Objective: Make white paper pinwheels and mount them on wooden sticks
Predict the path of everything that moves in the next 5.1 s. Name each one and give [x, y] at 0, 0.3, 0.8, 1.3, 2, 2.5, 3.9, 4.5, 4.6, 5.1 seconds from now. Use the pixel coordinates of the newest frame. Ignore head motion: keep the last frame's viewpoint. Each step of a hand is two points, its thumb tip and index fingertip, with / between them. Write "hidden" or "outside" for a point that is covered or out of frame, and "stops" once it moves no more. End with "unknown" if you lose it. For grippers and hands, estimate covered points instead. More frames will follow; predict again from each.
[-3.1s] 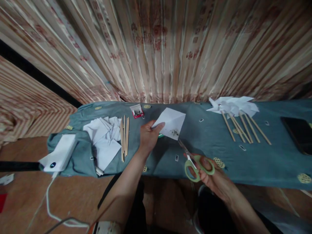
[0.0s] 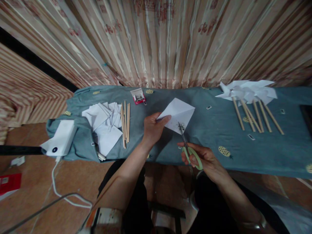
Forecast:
white paper square: [177, 115] [177, 115] [177, 114] [180, 117] [182, 118] [182, 118] [175, 112] [199, 129] [201, 126] [194, 127]
green-handled scissors: [187, 146] [187, 146] [187, 146] [187, 145] [189, 144] [189, 144] [207, 155] [222, 130] [224, 128] [212, 132]
left hand: [171, 116]/[170, 119] [170, 116]/[169, 119] [170, 116]/[169, 118] [174, 118]/[172, 121] [176, 119]/[174, 124] [176, 120]/[175, 122] [171, 114]/[168, 116] [188, 124]/[185, 120] [194, 127]/[191, 121] [195, 130]/[190, 129]
right hand: [186, 157]/[179, 145] [185, 158]/[179, 145] [184, 155]/[179, 146] [184, 153]/[180, 146] [185, 152]/[180, 146] [184, 152]/[181, 147] [204, 158]/[196, 154] [205, 137]/[210, 130] [206, 134]/[212, 128] [198, 136]/[200, 132]

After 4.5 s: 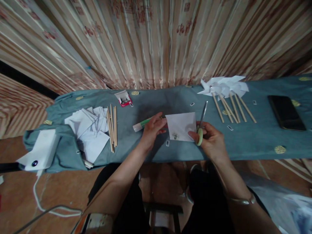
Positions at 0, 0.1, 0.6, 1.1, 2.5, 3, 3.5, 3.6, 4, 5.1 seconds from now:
white paper square: [181, 126] [184, 123] [176, 125] [161, 113] [166, 116] [168, 118] [169, 117] [169, 118] stops
green-handled scissors: [201, 125] [203, 123] [192, 128] [179, 149] [179, 147] [179, 146] stops
left hand: [169, 123]/[169, 119] [174, 125]/[173, 119] [177, 128]/[174, 128] [161, 116]/[159, 118] [167, 120]/[164, 121] [169, 121]/[166, 122] [168, 124]/[166, 125] [168, 125]/[166, 125] [170, 125]/[168, 125] [171, 126]/[169, 125]
right hand: [187, 133]/[192, 126] [187, 130]/[193, 124] [180, 133]/[183, 129] [175, 158]/[172, 154] [173, 157]/[173, 151] [174, 156]/[174, 151] stops

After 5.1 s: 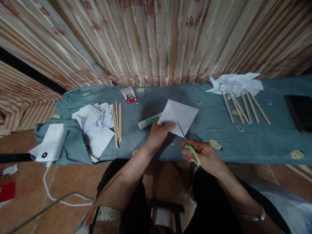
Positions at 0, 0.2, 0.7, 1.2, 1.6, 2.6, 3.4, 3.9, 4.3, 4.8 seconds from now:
white paper square: [178, 117] [175, 115] [186, 127] [195, 128] [187, 124] [175, 115] [175, 116] [176, 116] [177, 117] [179, 119]
green-handled scissors: [187, 144] [188, 145] [224, 125] [222, 123] [214, 121] [197, 145] [196, 146] [195, 145] stops
left hand: [177, 124]/[175, 123] [175, 122]/[172, 121] [180, 133]/[177, 134] [190, 132]/[188, 131] [189, 128]/[185, 128] [175, 118]/[173, 117] [176, 119]/[174, 117] [177, 120]/[174, 117] [177, 121]/[175, 118] [179, 123]/[177, 121]
right hand: [180, 153]/[180, 148] [181, 154]/[181, 150] [213, 126]/[211, 125] [205, 127]/[209, 123] [197, 125]/[201, 122] [197, 155]/[189, 149] [194, 155]/[188, 150] stops

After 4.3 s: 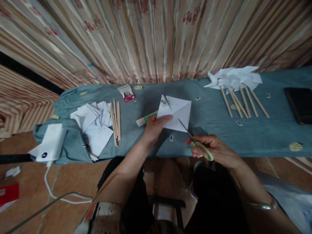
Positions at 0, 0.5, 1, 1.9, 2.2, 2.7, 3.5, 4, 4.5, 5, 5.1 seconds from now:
white paper square: [174, 113] [176, 115] [177, 115] [171, 111] [170, 110] [190, 133] [194, 111] [178, 117] [165, 107] [169, 109] [170, 110]
green-handled scissors: [193, 140] [192, 139] [192, 139] [194, 141] [205, 137] [220, 122] [222, 114] [201, 120] [188, 139] stops
left hand: [174, 117]/[173, 114] [176, 118]/[175, 117] [176, 119]/[174, 118] [172, 115]/[169, 113] [171, 114]/[169, 113] [188, 135]/[184, 135] [182, 120]/[185, 121] [180, 120]/[176, 118] [166, 110]/[163, 108] [169, 112]/[166, 111] [169, 112]/[166, 111]
right hand: [190, 149]/[186, 146] [190, 148]/[186, 146] [189, 149]/[186, 146] [191, 151]/[188, 148] [201, 145]/[196, 141] [203, 131]/[207, 121] [201, 118]/[209, 114] [184, 126]/[191, 119] [184, 142]/[179, 141] [184, 147]/[180, 147] [183, 146]/[180, 147]

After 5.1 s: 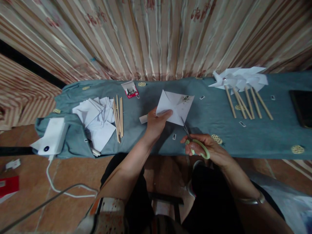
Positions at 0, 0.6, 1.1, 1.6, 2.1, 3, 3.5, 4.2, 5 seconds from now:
white paper square: [175, 107] [176, 109] [176, 109] [177, 110] [177, 110] [179, 112] [179, 112] [178, 112] [183, 122]
green-handled scissors: [190, 138] [190, 138] [190, 139] [190, 137] [190, 137] [190, 136] [190, 136] [189, 136] [213, 130]
left hand: [174, 110]/[171, 109] [176, 112]/[173, 110] [175, 112]/[172, 110] [176, 113]/[173, 111] [177, 114]/[174, 112] [178, 116]/[176, 113] [178, 115]/[175, 113] [177, 115]/[175, 111] [180, 124]/[178, 121]
right hand: [188, 144]/[183, 145] [187, 144]/[184, 145] [186, 146]/[184, 145] [185, 147]/[184, 143] [183, 147]/[183, 143] [184, 146]/[183, 142] [182, 148]/[184, 142] [181, 147]/[183, 141] [209, 136]/[217, 129]

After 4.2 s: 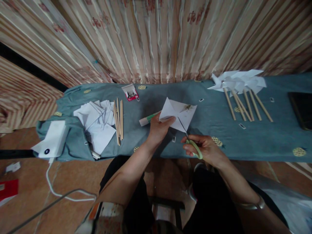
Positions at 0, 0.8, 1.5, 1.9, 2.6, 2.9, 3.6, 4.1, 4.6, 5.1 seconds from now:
white paper square: [177, 115] [182, 124] [179, 131] [176, 132] stops
green-handled scissors: [188, 138] [213, 132] [213, 130] [211, 128] [212, 130] stops
green and white glue stick: [152, 118] [152, 118] [152, 118] [152, 118] [154, 118] [153, 116] [171, 123] [186, 123] [196, 123] [197, 117]
white glue stick cap: [143, 122] [143, 122] [143, 122] [143, 122] [145, 122] [144, 122] [155, 128] [154, 124] [152, 120] [152, 120]
left hand: [177, 118]/[175, 114] [180, 127]/[178, 123] [166, 133]/[168, 120] [159, 135]/[163, 129] [148, 125]/[148, 117] [149, 125]/[149, 118] [160, 133]/[158, 126] [154, 126]/[158, 119] [157, 124]/[157, 111] [183, 151]/[184, 136]
right hand: [181, 150]/[183, 144] [209, 138]/[217, 131] [210, 134]/[216, 130] [212, 132]/[217, 128] [192, 124]/[195, 121] [171, 122]/[171, 120] [173, 118]/[175, 122] [186, 120]/[185, 122] [195, 116]/[192, 119] [188, 118]/[192, 115]

